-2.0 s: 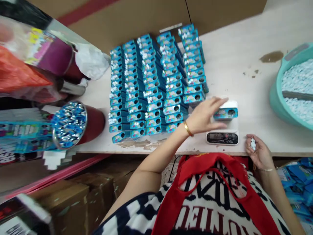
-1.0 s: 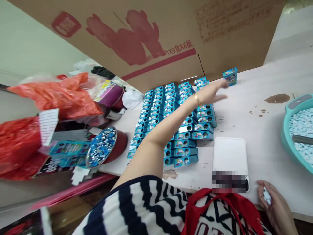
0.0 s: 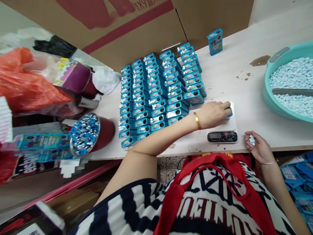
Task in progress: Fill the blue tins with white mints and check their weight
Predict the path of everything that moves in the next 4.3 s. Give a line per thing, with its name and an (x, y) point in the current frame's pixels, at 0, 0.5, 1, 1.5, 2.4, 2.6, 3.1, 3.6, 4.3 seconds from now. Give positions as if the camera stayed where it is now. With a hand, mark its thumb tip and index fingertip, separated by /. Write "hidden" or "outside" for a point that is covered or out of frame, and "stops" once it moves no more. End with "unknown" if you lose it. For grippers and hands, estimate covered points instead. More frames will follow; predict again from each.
handful of white mints: (252, 140) (250, 139) (246, 135) (245, 131) (244, 124) (245, 129) (251, 144) (248, 141) (244, 138)
left hand: (226, 118)/(226, 115) (201, 128)/(202, 124) (207, 129)/(204, 119) (222, 119)/(231, 116) (223, 120)/(221, 110) (221, 121)/(215, 106) (248, 151)/(248, 150) (245, 147)/(244, 148) (232, 115)/(229, 112)
right hand: (251, 132)/(246, 134) (249, 132)/(245, 132) (243, 125)/(241, 128) (239, 109)/(236, 114) (246, 117)/(242, 116) (248, 123)/(243, 119) (251, 138)/(247, 133) (244, 138)/(239, 134) (246, 131)/(243, 128)

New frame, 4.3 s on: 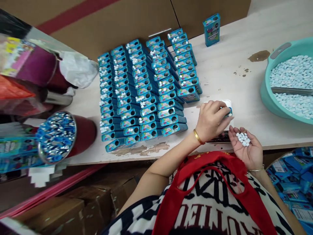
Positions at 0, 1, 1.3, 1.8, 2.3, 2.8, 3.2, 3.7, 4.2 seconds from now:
blue mint tin: (228, 112) (220, 72) (214, 36) (213, 32) stops
blue mint tin: (188, 94) (188, 94) (188, 94) (188, 94) (198, 94) (226, 111) (220, 113) (220, 113) (233, 103)
handful of white mints: (243, 139) (259, 132) (256, 132) (257, 132) (257, 138) (249, 146) (250, 152) (257, 135) (266, 115)
left hand: (233, 117)/(229, 114) (221, 72)/(223, 62) (214, 36)/(214, 27) (212, 45)/(212, 37) (199, 98)/(197, 98) (232, 126)/(229, 118) (246, 155)/(245, 154) (243, 153)/(245, 149) (242, 107)/(239, 96)
right hand: (246, 132)/(243, 129) (262, 126)/(259, 123) (259, 126)/(255, 125) (259, 126)/(256, 125) (258, 132)/(255, 126) (250, 139)/(244, 132) (247, 143)/(241, 138) (245, 141)/(240, 137) (276, 106)/(271, 101)

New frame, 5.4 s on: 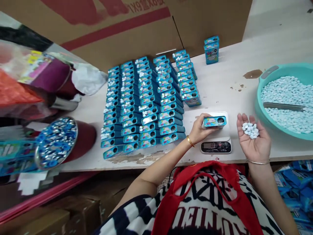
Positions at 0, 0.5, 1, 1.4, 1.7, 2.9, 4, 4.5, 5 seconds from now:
blue mint tin: (215, 122) (215, 124) (215, 124) (215, 124) (215, 124) (214, 57) stops
blue mint tin: (191, 99) (191, 99) (191, 99) (191, 99) (191, 99) (191, 99) (221, 120) (216, 125) (216, 125)
handful of white mints: (251, 131) (242, 155) (242, 158) (239, 154) (237, 155) (245, 142) (244, 157) (246, 157) (243, 152)
left hand: (219, 129)/(212, 118) (236, 160)/(239, 156) (241, 165)/(241, 164) (239, 162)/(240, 161) (237, 161)/(237, 161) (210, 58)/(210, 49) (217, 124)/(217, 124) (203, 117)/(199, 116) (194, 124)/(194, 120)
right hand: (259, 122)/(253, 117) (243, 145)/(237, 141) (241, 152)/(237, 148) (240, 150)/(236, 146) (236, 147)/(233, 144) (247, 137)/(246, 134) (248, 150)/(244, 145) (250, 150)/(245, 145) (248, 145)/(242, 140)

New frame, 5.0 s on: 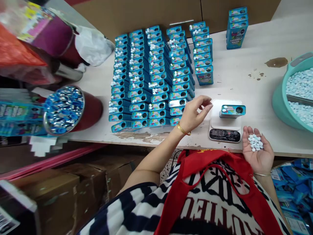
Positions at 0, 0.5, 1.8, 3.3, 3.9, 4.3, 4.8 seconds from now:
blue mint tin: (232, 111) (234, 110) (233, 108) (233, 110) (232, 110) (232, 110) (236, 104)
handful of white mints: (255, 142) (254, 137) (246, 139) (254, 132) (257, 134) (257, 134) (253, 135)
left hand: (212, 106)/(212, 103) (226, 114)/(229, 105) (229, 99)/(228, 98) (235, 118)/(233, 105) (221, 111)/(220, 94) (222, 114)/(223, 94) (234, 106)/(238, 98)
right hand: (261, 136)/(256, 130) (260, 131)/(256, 126) (250, 132)/(247, 128) (259, 126)/(255, 122) (263, 128)/(258, 124) (264, 128)/(258, 124) (258, 127)/(254, 124)

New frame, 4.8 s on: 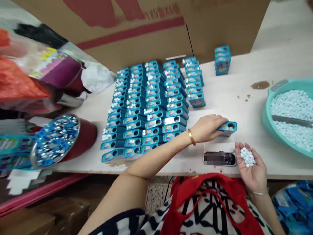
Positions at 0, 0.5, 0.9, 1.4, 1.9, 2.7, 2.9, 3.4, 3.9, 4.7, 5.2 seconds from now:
blue mint tin: (227, 128) (227, 68) stops
blue mint tin: (197, 100) (199, 99) (200, 98) (224, 129) (223, 137) (223, 137) (226, 134) (300, 100) (284, 108) (221, 135) (221, 135)
handful of white mints: (247, 157) (258, 153) (249, 151) (250, 162) (252, 166) (241, 160) (238, 154) (262, 137) (288, 118) (260, 156) (258, 160)
left hand: (225, 130)/(228, 122) (224, 69)/(226, 61) (205, 98)/(201, 94) (222, 130)/(220, 131) (216, 129)/(213, 126) (219, 151)/(218, 126) (227, 141)/(225, 129) (293, 109)/(312, 111) (279, 110)/(285, 98) (219, 144)/(213, 121) (189, 130)/(189, 125)
right hand: (252, 149)/(248, 145) (261, 147)/(258, 142) (252, 144)/(248, 140) (255, 155)/(250, 150) (256, 158)/(251, 154) (244, 152)/(238, 148) (241, 147)/(236, 143) (310, 113)/(309, 105) (300, 112)/(302, 106) (267, 149)/(263, 144) (265, 153)/(261, 146)

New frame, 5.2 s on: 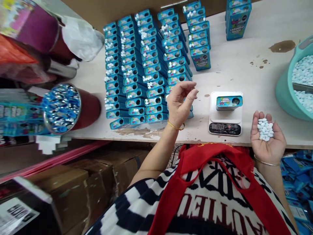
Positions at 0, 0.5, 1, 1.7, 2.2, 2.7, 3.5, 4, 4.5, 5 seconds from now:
blue mint tin: (229, 103) (229, 103) (244, 36) (239, 31) stops
blue mint tin: (201, 58) (201, 58) (201, 58) (205, 58) (242, 102) (237, 104) (233, 104) outside outside (234, 100)
handful of white mints: (265, 129) (256, 128) (262, 128) (256, 125) (261, 136) (260, 134) (256, 128) outside outside (274, 111)
left hand: (196, 91)/(196, 86) (226, 112)/(222, 91) (242, 40)/(245, 30) (206, 59)/(206, 58) (243, 105)/(238, 108) (220, 87)/(214, 85) (231, 114)/(233, 97) outside (303, 67)/outside (233, 109)/(229, 97)
right hand: (274, 122)/(271, 116) (264, 121)/(259, 116) (270, 121)/(266, 116) (262, 119)/(258, 113) (268, 130)/(264, 124) (268, 128)/(262, 122) (264, 121)/(259, 115) outside outside (285, 103)/(282, 97)

